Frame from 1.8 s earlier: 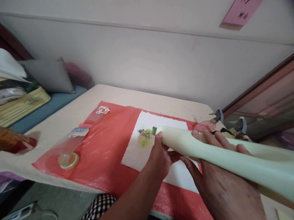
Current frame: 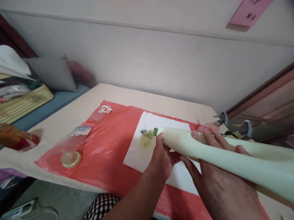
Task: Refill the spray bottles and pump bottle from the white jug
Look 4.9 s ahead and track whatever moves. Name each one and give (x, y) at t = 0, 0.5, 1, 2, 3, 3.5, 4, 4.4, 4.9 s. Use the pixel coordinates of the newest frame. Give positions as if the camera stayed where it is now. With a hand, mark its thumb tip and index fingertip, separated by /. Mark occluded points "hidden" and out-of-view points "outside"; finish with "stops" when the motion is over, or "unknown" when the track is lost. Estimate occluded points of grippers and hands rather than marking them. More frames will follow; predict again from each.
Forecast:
white detergent jug with green spout: (234, 158) (229, 156) (226, 154) (227, 155) (259, 167) (205, 137) (195, 128) (200, 128) (194, 127)
ribbed yellow spray bottle: (147, 141) (147, 141) (147, 141) (147, 141) (147, 141) (147, 141) (147, 141) (146, 138) (138, 124)
left hand: (163, 132)/(177, 133) (162, 131)/(177, 133) (161, 131)/(176, 133) (161, 131)/(177, 135) (166, 133)/(175, 134) (158, 126)/(156, 126) (151, 132)/(144, 127) (154, 145)/(147, 130) (146, 128)/(138, 119)
right hand: (188, 152)/(196, 130) (187, 152)/(193, 129) (188, 152)/(191, 129) (187, 152)/(193, 130) (195, 162)/(208, 138) (192, 143)/(205, 137) (187, 132)/(195, 130) (186, 142)/(195, 135) (162, 144)/(159, 142)

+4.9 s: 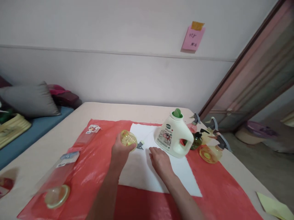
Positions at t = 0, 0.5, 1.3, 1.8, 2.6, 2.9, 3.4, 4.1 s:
ribbed yellow spray bottle: (128, 139) (123, 140) (150, 154) (152, 157) (165, 162) (171, 168) (175, 160) (176, 160)
grey trigger spray head: (140, 145) (139, 141) (196, 142) (163, 147) (182, 143) (198, 141) (203, 139) (207, 138)
left hand: (135, 143)/(127, 135) (127, 141)/(120, 136) (151, 163)/(148, 144) (149, 165)/(150, 148) (169, 171)/(160, 147) (162, 155)/(163, 154) (176, 170)/(160, 153) (183, 175)/(167, 156)
right hand: (153, 154)/(150, 153) (144, 142)/(141, 141) (182, 152)/(183, 142) (157, 155)/(155, 148) (171, 148)/(166, 149) (190, 145)/(183, 147) (197, 144)/(186, 143) (203, 142)/(191, 144)

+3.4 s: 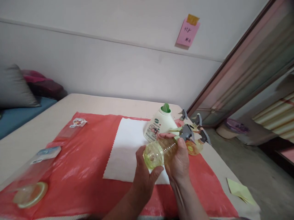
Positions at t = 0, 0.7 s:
left hand: (158, 162)/(145, 147) (163, 167)/(151, 149)

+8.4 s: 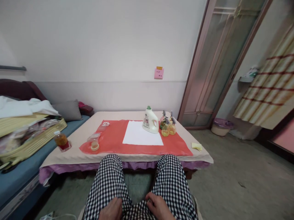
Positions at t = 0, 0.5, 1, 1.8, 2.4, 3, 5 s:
right hand: (149, 204)/(145, 202) (146, 203)/(145, 202) (153, 165)/(150, 167) (155, 146)/(156, 145) (154, 147)/(155, 144) (154, 147)/(155, 144) (153, 150)/(154, 147)

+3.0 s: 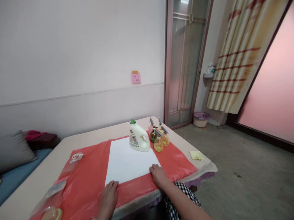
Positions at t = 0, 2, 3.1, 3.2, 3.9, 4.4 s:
left hand: (112, 189)/(118, 182) (118, 195)/(119, 192) (111, 206)/(107, 202) (112, 205)/(108, 202) (130, 194)/(131, 191) (134, 192)/(136, 192)
right hand: (150, 175)/(150, 169) (150, 183)/(150, 176) unknown

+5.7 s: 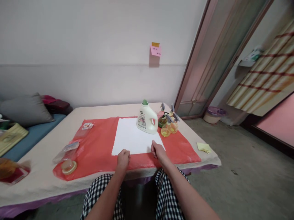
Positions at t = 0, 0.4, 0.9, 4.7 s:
left hand: (130, 147)/(130, 155) (133, 157)/(133, 161) (132, 152)/(134, 155) (133, 166)/(136, 165)
right hand: (152, 140)/(150, 151) (142, 150)/(142, 149) (152, 150)/(150, 155) (144, 164)/(144, 159)

